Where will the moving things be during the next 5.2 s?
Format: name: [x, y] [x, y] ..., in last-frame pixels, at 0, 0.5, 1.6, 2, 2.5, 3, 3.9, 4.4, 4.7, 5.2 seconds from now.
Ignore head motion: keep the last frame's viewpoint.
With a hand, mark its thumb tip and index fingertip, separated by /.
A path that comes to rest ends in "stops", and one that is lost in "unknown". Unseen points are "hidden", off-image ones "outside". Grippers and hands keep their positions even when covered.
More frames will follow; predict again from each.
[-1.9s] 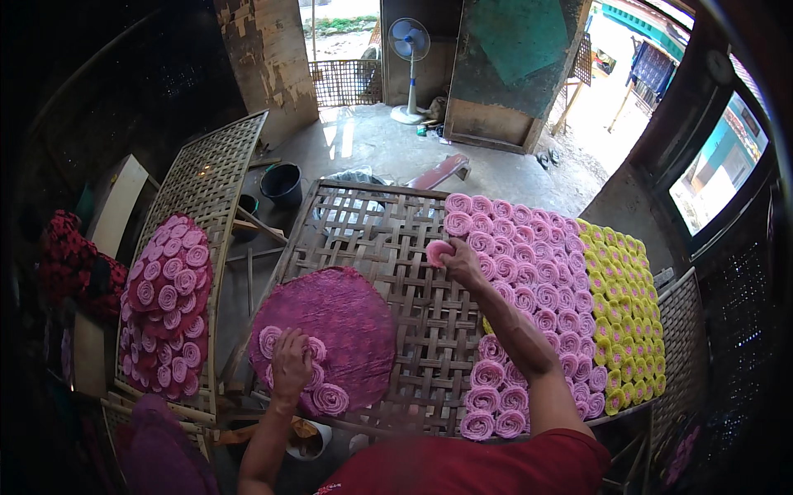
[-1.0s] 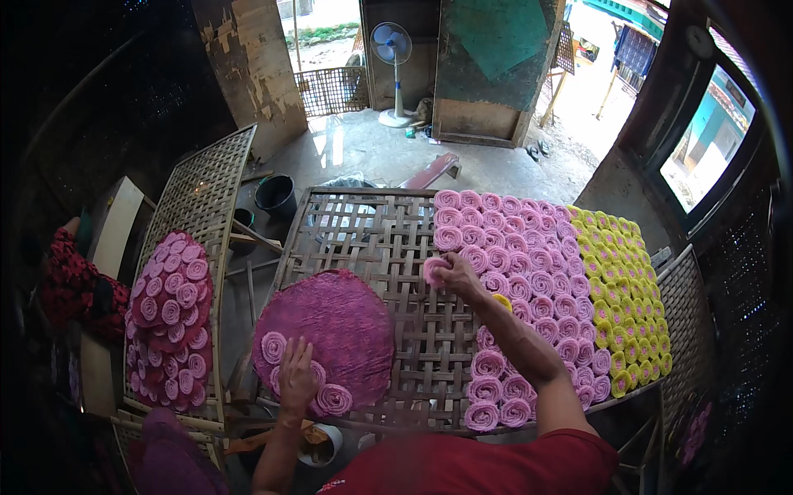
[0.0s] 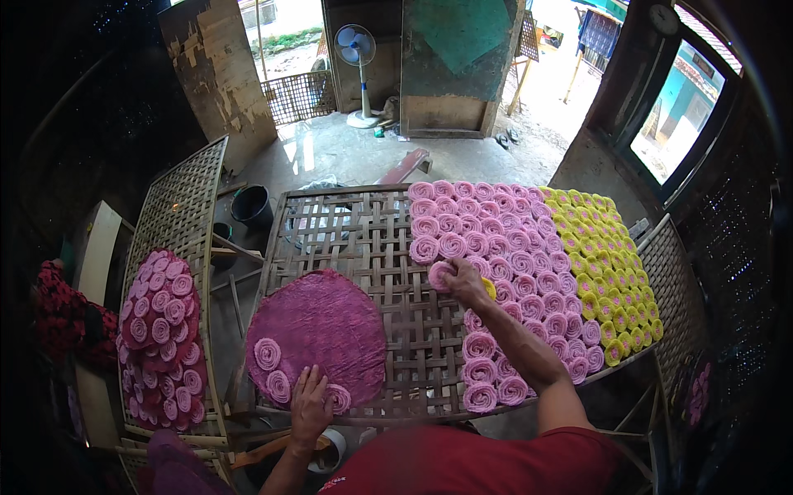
round purple mesh mat: [317, 340] [317, 340] [317, 340] [317, 340] [317, 340] [322, 340] [311, 330] [204, 484] outside outside
pink spiral cracker: [336, 398] [352, 379] [421, 275] stops
pink spiral cracker: [279, 386] [279, 386] [355, 375] [445, 295] [452, 294] stops
pink spiral cracker: [268, 354] [268, 354] [268, 354] [272, 354] [272, 349] [418, 301] [425, 299] stops
left hand: [330, 395]/[326, 378] [352, 383]/[343, 377] [358, 381]/[346, 362] [283, 370]/[271, 354] [261, 353]/[263, 346] [280, 355]/[255, 340] [241, 359]/[239, 358] outside unknown
right hand: [441, 274]/[444, 263] [389, 347]/[389, 357] [357, 361]/[351, 367] [446, 294]/[452, 284] [403, 338]/[408, 319] [420, 303]/[423, 291] [408, 329]/[408, 316] [369, 335]/[366, 323] [359, 340]/[355, 329] [332, 344]/[328, 332]

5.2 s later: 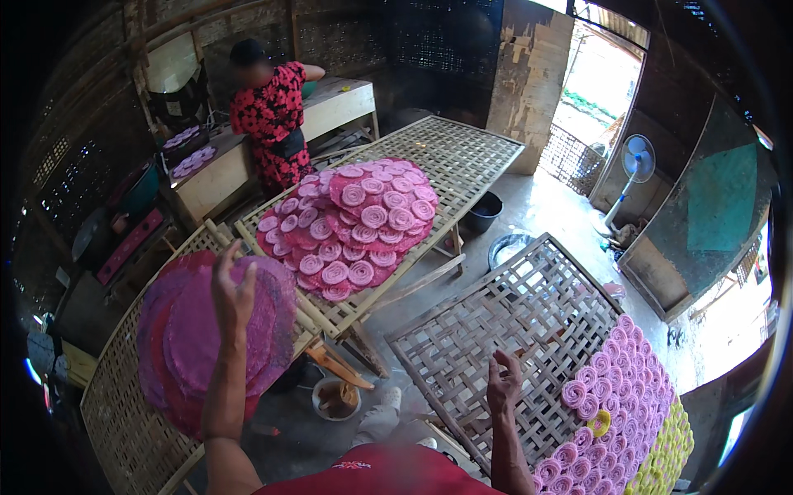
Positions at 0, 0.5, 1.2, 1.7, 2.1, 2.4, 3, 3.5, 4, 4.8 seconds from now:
round red mesh mat: [383, 198] [383, 198] [390, 210] [394, 190] [459, 245] [510, 342] [506, 350] stops
pink spiral cracker: hidden hidden [375, 175] [378, 154] [446, 188] [506, 280] [509, 294] stops
pink spiral cracker: hidden hidden [394, 173] [395, 151] [466, 186] [529, 284] [534, 303] [534, 289] [543, 304] [558, 328]
pink spiral cracker: hidden hidden [412, 179] [413, 152] [487, 193] [549, 298] [544, 323] [597, 317] [602, 313] [620, 310]
pink spiral cracker: hidden [425, 193] [427, 201] [426, 171] [507, 230] [558, 341] [568, 353] stops
pink spiral cracker: hidden [351, 174] [354, 182] [366, 160] [430, 195] [489, 294] [481, 310] stops
pink spiral cracker: hidden [382, 178] [385, 184] [385, 167] [451, 207] [511, 306] [514, 313] stops
pink spiral cracker: hidden [402, 185] [407, 195] [406, 177] [476, 228] [530, 333] [525, 348] [579, 332] [580, 328] [575, 317]
pink spiral cracker: hidden [424, 212] [430, 223] [425, 196] [498, 263] [544, 372] [549, 381] stops
pink spiral cracker: hidden [373, 190] [378, 200] [377, 184] [437, 225] [495, 328] [497, 344] stops
pink spiral cracker: hidden [397, 205] [402, 218] [397, 199] [461, 251] [514, 357] [519, 368] stops
pink spiral cracker: hidden [403, 226] [409, 240] [404, 217] [467, 283] [514, 391] [517, 399] stops
pink spiral cracker: [353, 194] [353, 194] [357, 210] [362, 190] [414, 228] [470, 336] [471, 355] stops
pink spiral cracker: [374, 217] [374, 217] [379, 233] [377, 212] [431, 264] [484, 377] [487, 389] stops
left hand: [249, 264]/[236, 241] [329, 193]/[315, 187] [342, 185]/[335, 193] [351, 154]/[348, 155] [406, 188]/[405, 191] [462, 290]/[461, 292] [529, 318]/[538, 309] [531, 281]/[529, 282] [576, 329]/[573, 324] [575, 322]/[572, 323]
right hand: [494, 362]/[498, 352] [451, 230]/[458, 227] [439, 195]/[443, 203] [441, 168]/[445, 169] [528, 228]/[531, 231] [577, 342]/[576, 345] [533, 329]/[545, 323] [603, 320]/[596, 319] [609, 322]/[603, 314] [593, 312]/[590, 310]

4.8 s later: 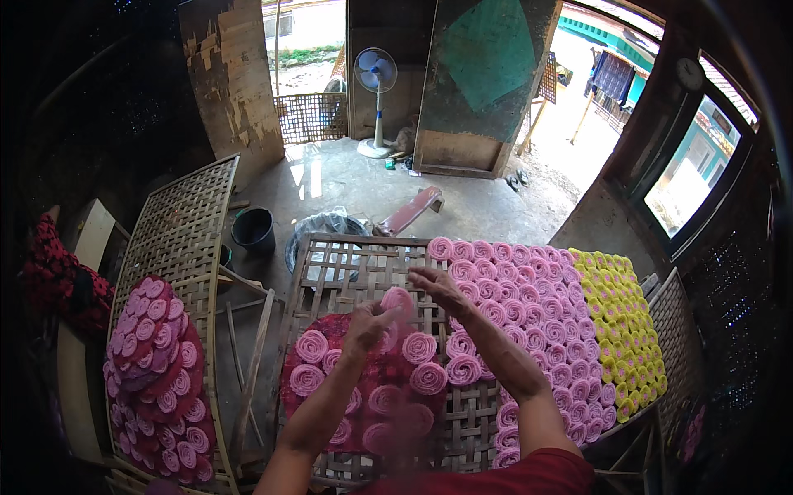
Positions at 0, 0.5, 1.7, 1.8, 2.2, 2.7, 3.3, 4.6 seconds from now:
pink spiral cracker: [312, 346] [312, 346] [314, 343] [314, 343] [334, 332] [369, 256] [373, 248] [373, 248]
pink spiral cracker: [387, 337] [373, 340] [398, 246] stops
pink spiral cracker: [306, 380] [306, 380] [306, 380] [306, 380] [306, 380] [306, 380] hidden [333, 326]
pink spiral cracker: [335, 361] [335, 361] [335, 361] [335, 361] [335, 361] [347, 362] [329, 346] [350, 247]
pink spiral cracker: [396, 303] [413, 251] hidden hidden [418, 248] stops
left hand: [400, 308]/[399, 307] [377, 311]/[369, 304] [314, 347]/[302, 335] [312, 344]/[302, 332] [339, 337]/[329, 320] [348, 360]/[338, 344] [335, 341]/[324, 331] [355, 364]/[342, 336]
right hand: [412, 279]/[410, 272] [412, 248]/[414, 243] [402, 242]/[406, 229] [407, 250]/[410, 237] [352, 323]/[350, 341] [371, 253]/[368, 249] [358, 296]/[366, 304] [336, 310]/[332, 320]

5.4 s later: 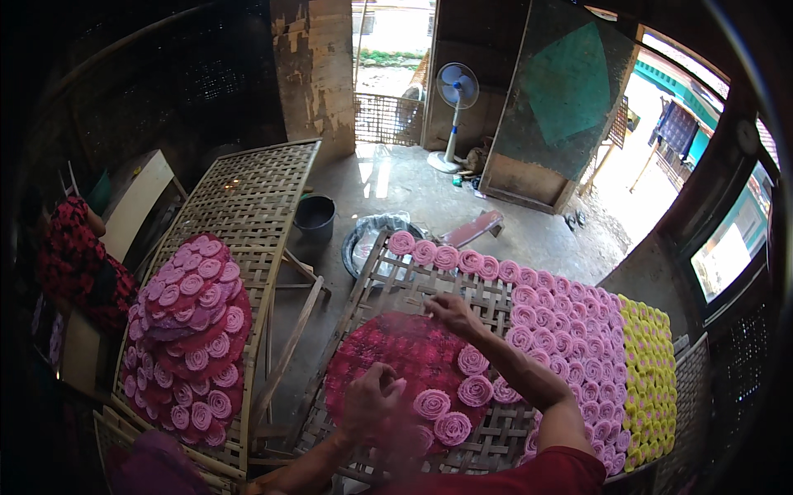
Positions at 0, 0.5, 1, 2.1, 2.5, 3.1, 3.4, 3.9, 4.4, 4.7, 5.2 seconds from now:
pink spiral cracker: [472, 360] [472, 360] [472, 360] [481, 286] stops
pink spiral cracker: [475, 390] [475, 390] [475, 390] [475, 390] [475, 390] [470, 313] [472, 315] [461, 281] stops
pink spiral cracker: [390, 386] [490, 302] [503, 289] stops
pink spiral cracker: [431, 403] [432, 401] [427, 405] [419, 401] [422, 403] [427, 401] [417, 403] [413, 401] [445, 340] [435, 277] [439, 275]
left hand: [404, 384]/[391, 378] [430, 395]/[424, 371] [421, 403]/[417, 392] [415, 394]/[409, 387] [417, 395]/[413, 387] [421, 389]/[418, 380] [413, 392]/[409, 383] [408, 390]/[404, 382] [442, 398]/[445, 368] [363, 416]/[350, 395] [368, 416]/[361, 411]
right hand: [424, 302]/[426, 308] [488, 297]/[484, 289] [471, 333]/[470, 320] [483, 282]/[486, 273] [485, 274]/[485, 270] [467, 306]/[475, 298] [471, 306]/[474, 291] [468, 265]/[474, 258] [439, 320]/[433, 322] [432, 271]/[429, 264] [419, 318]/[421, 316]

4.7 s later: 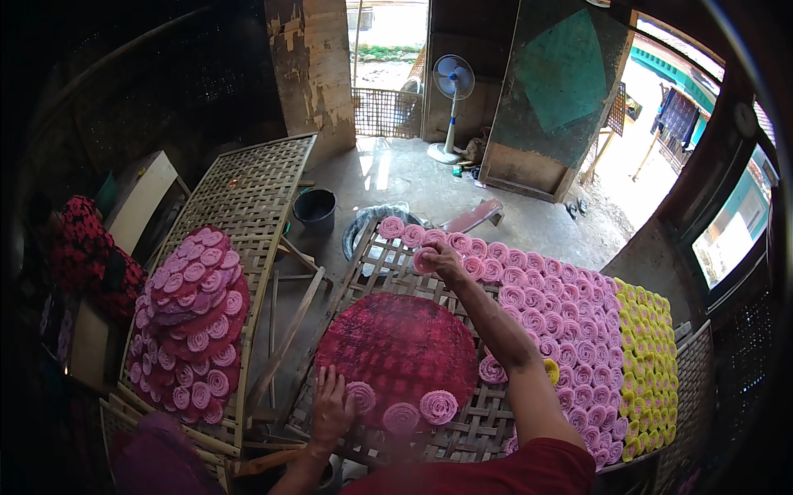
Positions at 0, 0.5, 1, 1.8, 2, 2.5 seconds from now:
pink spiral cracker: [359, 397] [360, 399] [398, 278] [402, 252] [402, 252] hidden
pink spiral cracker: [400, 418] [400, 418] [404, 418] [394, 342] [397, 295] [382, 242]
left hand: [353, 395]/[342, 375] [356, 394]/[351, 389] [402, 416]/[395, 389] [408, 373]/[401, 352] [435, 395]/[425, 369] [445, 418]/[447, 398]
right hand: [423, 255]/[420, 248] [408, 299]/[411, 298] [400, 274]/[397, 271] [400, 324]/[395, 341] [395, 288]/[392, 288] [398, 228]/[398, 214]

